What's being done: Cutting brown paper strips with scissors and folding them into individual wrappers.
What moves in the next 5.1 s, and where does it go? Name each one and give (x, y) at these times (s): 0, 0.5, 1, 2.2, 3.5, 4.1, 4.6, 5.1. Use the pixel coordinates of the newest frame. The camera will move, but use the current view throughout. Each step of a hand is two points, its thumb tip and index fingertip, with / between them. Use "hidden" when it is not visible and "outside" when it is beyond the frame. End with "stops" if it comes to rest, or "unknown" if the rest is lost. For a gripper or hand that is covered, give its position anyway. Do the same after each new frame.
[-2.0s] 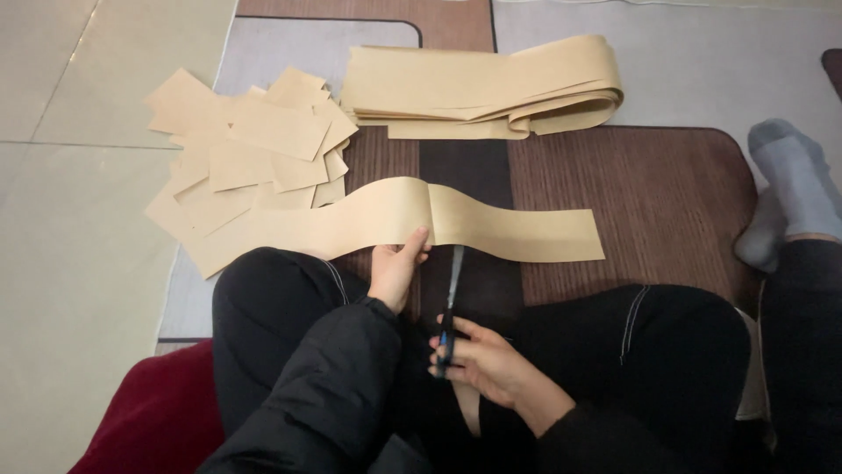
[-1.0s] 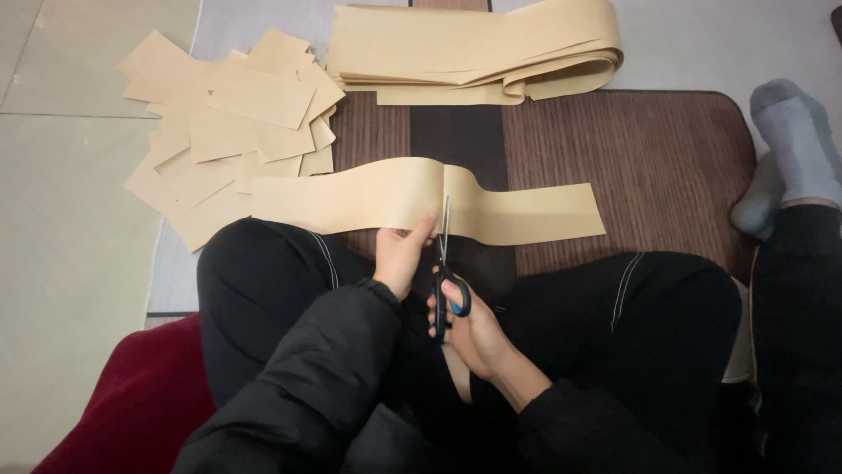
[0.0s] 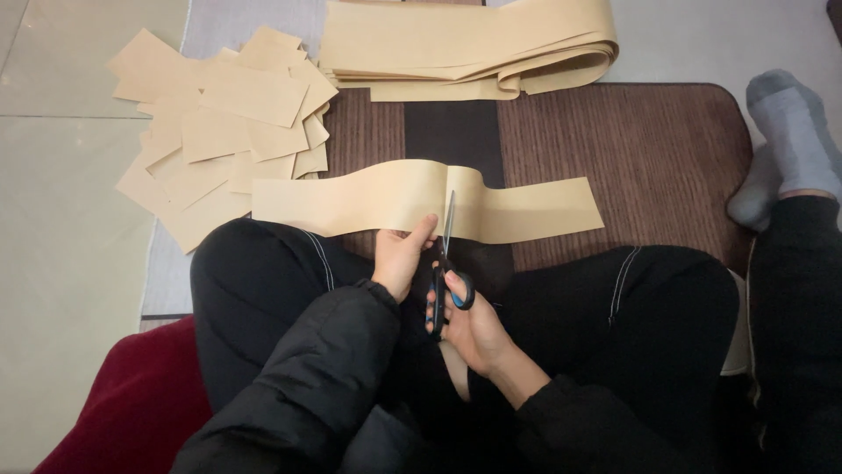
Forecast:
black and blue scissors: (443, 261) (443, 263) (441, 267) (431, 270) stops
creased brown paper strip: (421, 200) (423, 201) (422, 202) (404, 200) stops
left hand: (435, 219)/(431, 226) (433, 218)/(429, 225) (426, 220)/(423, 227) (406, 212)/(420, 225) stops
right hand: (444, 272)/(436, 283) (439, 275)/(435, 280) (435, 282)/(429, 274) (426, 285)/(417, 272) stops

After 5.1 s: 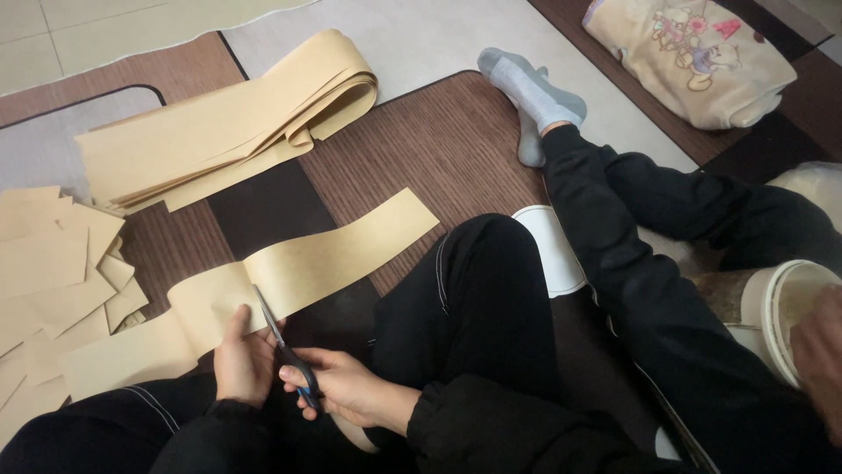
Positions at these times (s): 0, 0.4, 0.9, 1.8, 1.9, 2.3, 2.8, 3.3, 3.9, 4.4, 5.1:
black and blue scissors: (284, 349) (286, 351) (287, 352) (285, 344) (284, 343) (281, 344) (283, 332) stops
left hand: (243, 307)/(263, 302) (244, 307)/(263, 300) (246, 309)/(261, 317) (261, 294)/(266, 304) (258, 297)/(265, 302) (265, 291)/(275, 303) (279, 294)/(287, 305) stops
right hand: (282, 372)/(280, 356) (282, 371)/(280, 356) (284, 371)/(281, 356) (286, 361)/(290, 353) (285, 360)/(288, 354) (284, 352)/(290, 359) (288, 336)/(291, 353) stops

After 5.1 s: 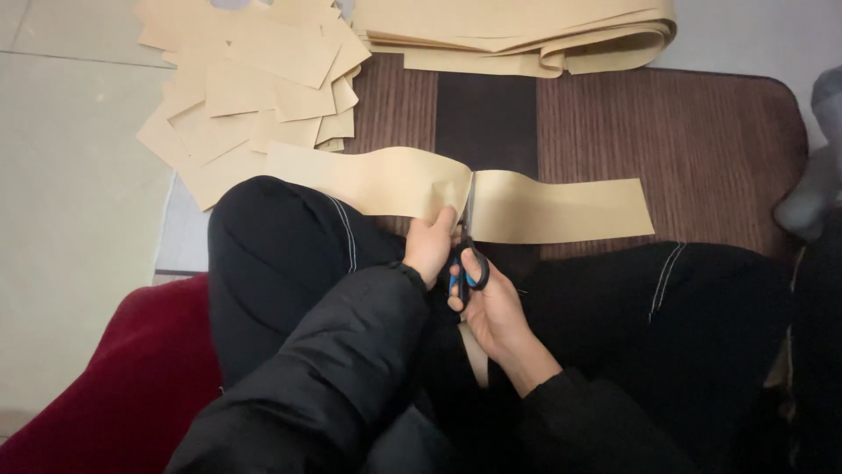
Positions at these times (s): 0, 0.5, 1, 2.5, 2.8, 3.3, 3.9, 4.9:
black and blue scissors: (466, 242) (467, 244) (471, 245) hidden hidden (445, 273) stops
creased brown paper strip: (416, 183) (408, 184) (381, 183) (459, 234) (469, 248) (487, 221) (496, 251) (502, 274)
left hand: (460, 205)/(458, 215) (457, 209)/(460, 216) (453, 210)/(460, 210) (440, 244)/(451, 208) (433, 237)/(441, 198) (453, 219)/(462, 216) (474, 244)/(475, 248) (481, 265)/(482, 268)
right hand: (464, 248)/(459, 260) (461, 252)/(458, 262) (460, 254)/(456, 257) (477, 294)/(473, 271) (502, 281)/(482, 272) (473, 256)/(493, 237) (543, 211)/(540, 207) (541, 219)/(535, 219)

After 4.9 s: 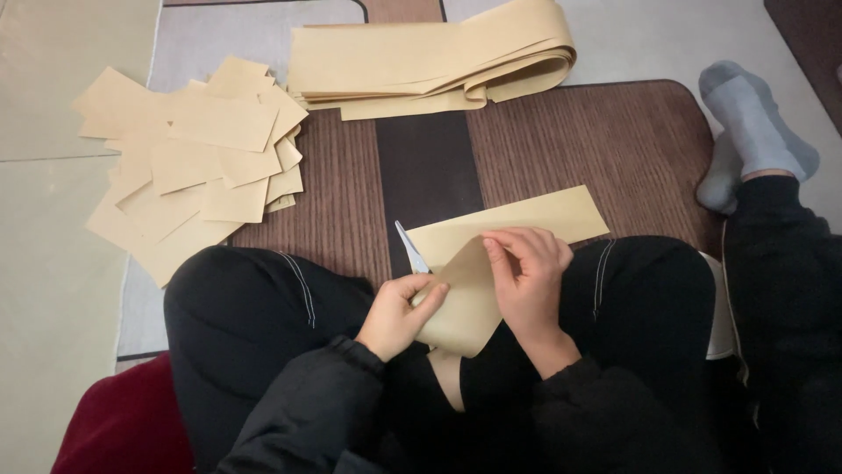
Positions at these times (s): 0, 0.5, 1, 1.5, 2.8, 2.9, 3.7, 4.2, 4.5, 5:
creased brown paper strip: (464, 295) (462, 261) (446, 265) (407, 264) (390, 254) (387, 244) (433, 269) (436, 244) (420, 226) (438, 211)
left hand: (445, 290)/(448, 292) (403, 251)/(403, 248) (371, 239)/(375, 243) (378, 235)/(377, 235) (372, 238)/(376, 233) (367, 236)/(372, 232) (413, 262)/(411, 261) (416, 267)/(396, 218) (367, 241)/(365, 234) (378, 249)/(348, 228)
right hand: (488, 238)/(483, 239) (536, 223)/(532, 222) (521, 232)/(515, 232) (496, 239)/(508, 222) (496, 239)/(497, 243) (502, 235)/(502, 239) (456, 259)/(457, 262) (490, 235)/(487, 237) (480, 230)/(511, 203) (495, 224)/(488, 226)

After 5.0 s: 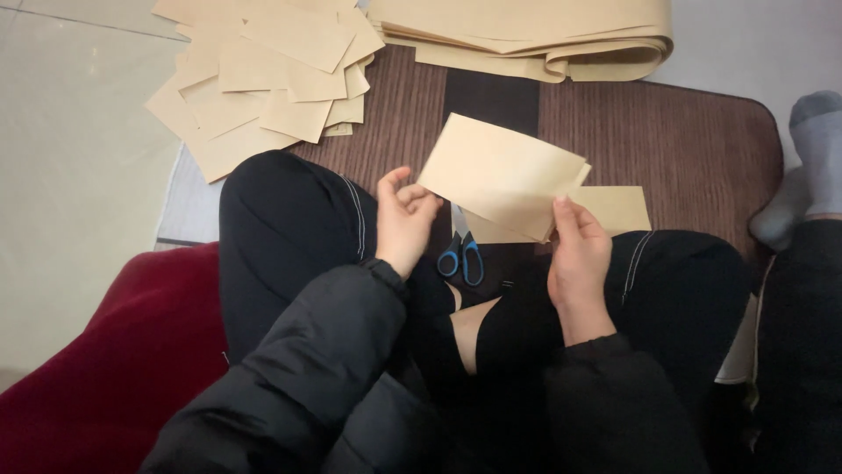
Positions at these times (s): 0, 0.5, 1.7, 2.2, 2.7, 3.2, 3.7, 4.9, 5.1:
black and blue scissors: (462, 240) hidden (459, 236) (448, 258) (455, 247) (461, 236) stops
creased brown paper strip: (504, 175) (493, 216) (417, 160) (376, 144) (379, 156) (414, 165) stops
left hand: (431, 199)/(406, 171) (527, 290)/(530, 265) (421, 180)/(407, 169) (396, 163)/(378, 157) (411, 169)/(383, 155) (422, 184)/(407, 168) (424, 183)/(410, 170) (419, 177)/(413, 169) (419, 177)/(415, 171)
right hand: (560, 201)/(551, 202) (582, 192)/(523, 192) (446, 259)/(468, 240) (444, 289)/(451, 259) (468, 264)/(450, 260) (477, 254)/(456, 249) (477, 254)/(458, 245) (465, 255)/(463, 262) (465, 257)/(458, 256)

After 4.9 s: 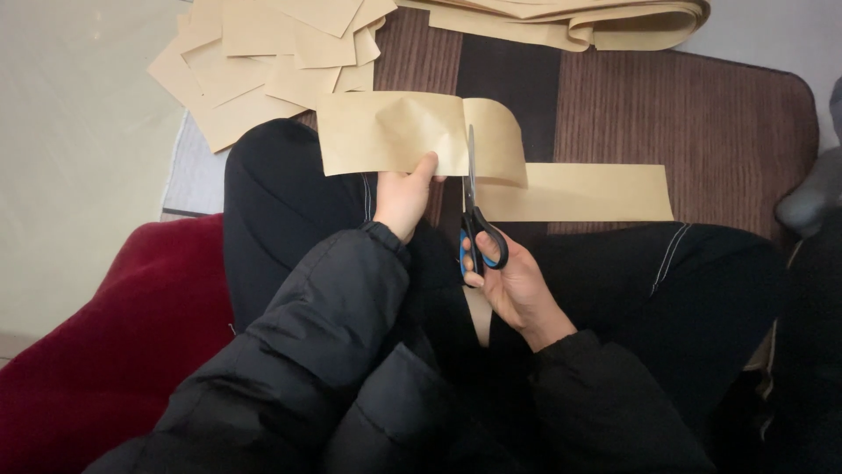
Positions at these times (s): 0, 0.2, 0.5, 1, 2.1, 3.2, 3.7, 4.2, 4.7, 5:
black and blue scissors: (472, 211) (472, 211) (471, 211) (489, 202) (646, 139) (729, 126) (705, 138) (699, 143) (648, 147) (564, 186)
creased brown paper strip: (418, 136) (420, 135) (420, 134) (441, 144) (429, 94) (536, 216) (325, 50) (313, 40) stops
long brown paper rectangle: (575, 192) (575, 192) (575, 192) (575, 192) (575, 192) (575, 192) (575, 192) (578, 182) (502, 82) (469, 93)
small brown paper piece: hidden hidden hidden hidden (570, 185) (564, 213) (315, 41) (297, 43) stops
left hand: (428, 149)/(423, 141) (429, 149)/(424, 143) (430, 152)/(430, 150) (449, 174)/(440, 161) (447, 146)/(421, 141) (528, 215)/(532, 187) (321, 70)/(304, 66) (518, 195)/(507, 139) (466, 129)/(461, 122) (450, 153)/(447, 134)
right hand: (475, 232)/(472, 239) (474, 235)/(467, 233) (473, 237)/(465, 229) (494, 217)/(482, 225) (658, 156)/(634, 157) (737, 131)/(706, 139) (708, 146)/(690, 151) (710, 142)/(686, 154) (634, 158)/(650, 158) (556, 214)/(572, 185)

